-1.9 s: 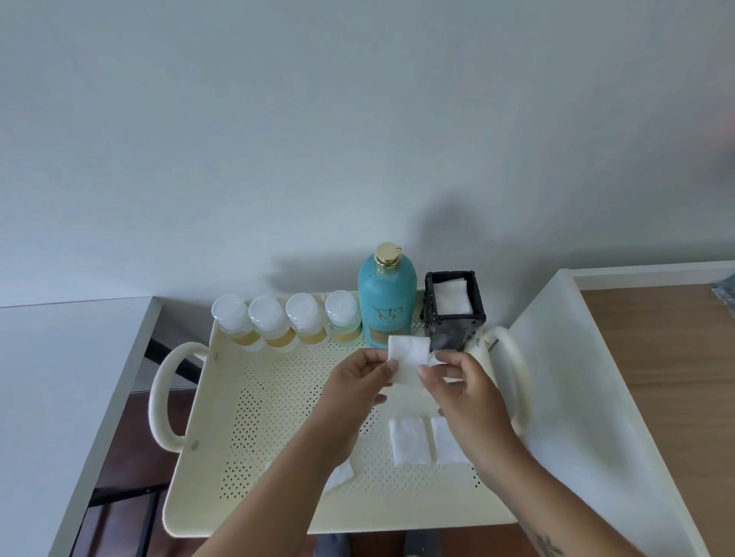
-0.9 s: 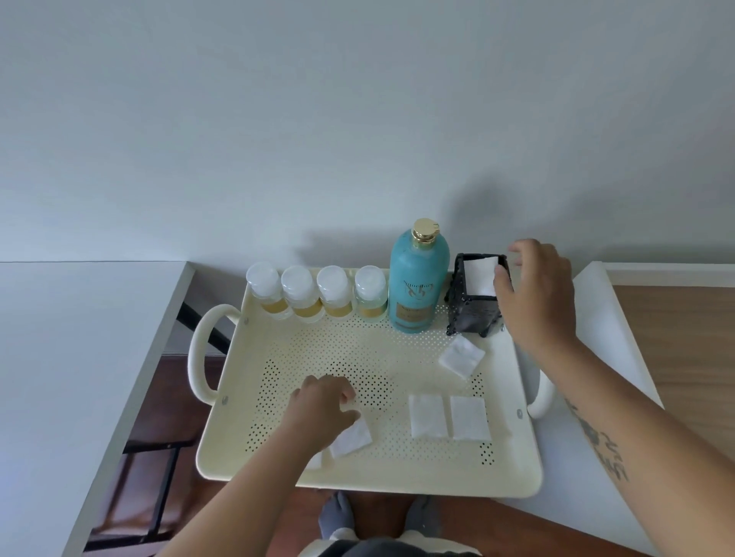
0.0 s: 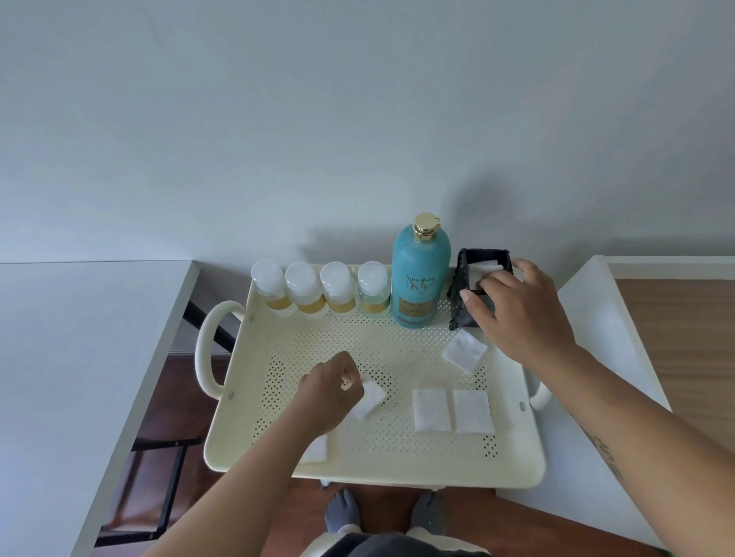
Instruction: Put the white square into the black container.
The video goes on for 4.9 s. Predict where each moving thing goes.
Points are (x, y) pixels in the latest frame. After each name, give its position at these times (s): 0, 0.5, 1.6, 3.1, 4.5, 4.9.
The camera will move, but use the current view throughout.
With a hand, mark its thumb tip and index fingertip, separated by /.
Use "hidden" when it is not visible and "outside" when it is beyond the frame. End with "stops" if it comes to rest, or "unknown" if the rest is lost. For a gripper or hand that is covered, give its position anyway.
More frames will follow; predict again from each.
white square cotton pad: (367, 399) (415, 339) (483, 265) (491, 267) hidden hidden
white square cotton pad: (315, 449) (315, 449) (315, 449) (429, 349) (489, 257) (490, 262)
white square cotton pad: (432, 410) (432, 410) (432, 410) (432, 410) (434, 406) (433, 388)
left hand: (359, 383)/(357, 382) (400, 323)/(401, 322) (318, 410)/(315, 399) (418, 324)/(421, 319) (425, 385)/(426, 381) (420, 373)/(420, 370)
right hand: (473, 294)/(488, 299) (446, 318)/(460, 300) (498, 259)/(499, 262) (443, 325)/(445, 316) (494, 279)/(491, 269) (484, 281)/(488, 281)

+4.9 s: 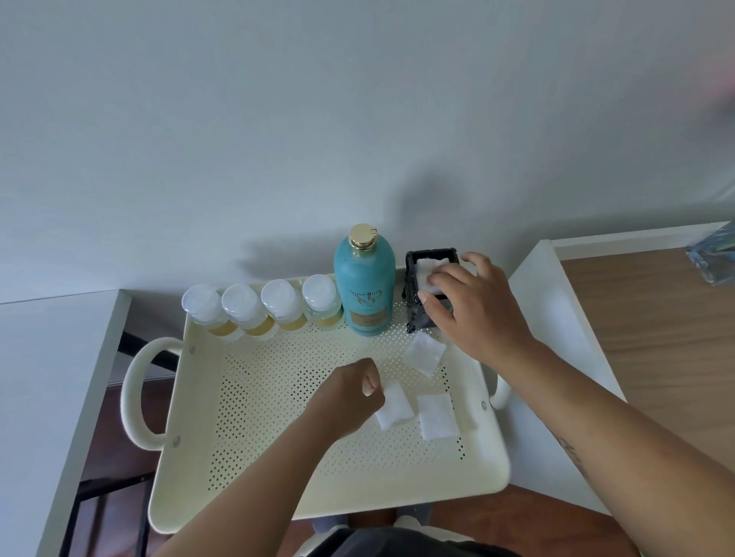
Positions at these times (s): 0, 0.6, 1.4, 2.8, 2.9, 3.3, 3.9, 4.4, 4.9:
white square cotton pad: (393, 405) (397, 360) (452, 287) (432, 272) (430, 275) (431, 274) (434, 263) hidden hidden
white square cotton pad: (438, 416) (438, 416) (438, 416) (419, 393) (412, 380) (408, 340) (435, 299) (437, 263) (435, 266)
white square cotton pad: (425, 354) (425, 354) (425, 354) (425, 354) (425, 354) (425, 354) (425, 354) (426, 353) (416, 367)
left hand: (378, 390)/(378, 386) (385, 341)/(385, 339) (429, 322)/(421, 309) (402, 382)/(398, 380) (397, 369)/(393, 367) (393, 325)/(393, 323) (415, 310)/(412, 297) (414, 371)/(420, 353) (408, 386)/(408, 369)
right hand: (429, 291)/(435, 288) (429, 296)/(435, 285) (467, 276)/(467, 283) (433, 293)/(435, 287) (442, 293)/(437, 290) (447, 292)/(437, 286) (452, 287)/(449, 287) (449, 247)/(448, 252) (455, 266)/(456, 257)

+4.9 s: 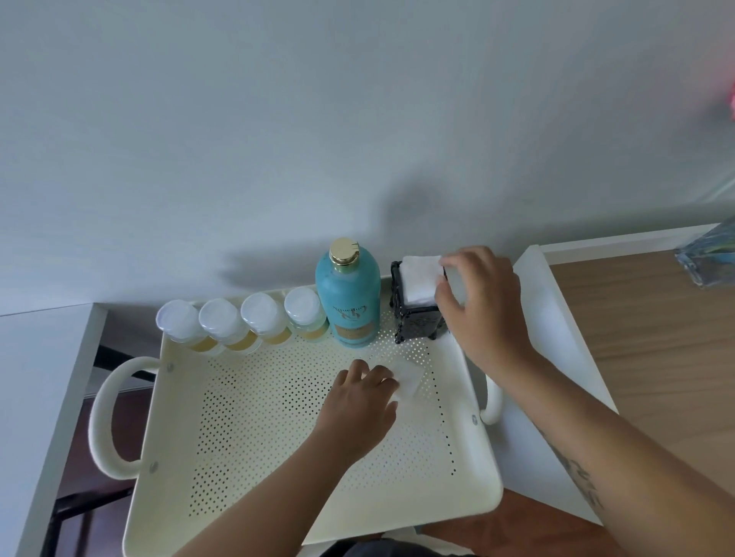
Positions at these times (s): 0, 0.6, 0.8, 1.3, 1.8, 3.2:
white square cotton pad: (405, 379) (400, 384) (399, 386) (400, 361) (414, 329) (416, 282)
left hand: (396, 401)/(397, 381) (393, 379)/(392, 353) (391, 380)/(391, 358) (388, 360)/(385, 357) (404, 330)/(405, 325) (307, 401)/(278, 366)
right hand: (442, 279)/(443, 268) (420, 302)/(423, 298) (423, 301)/(426, 305) (430, 302)/(421, 291) (423, 326)/(426, 324) (417, 310)/(424, 288)

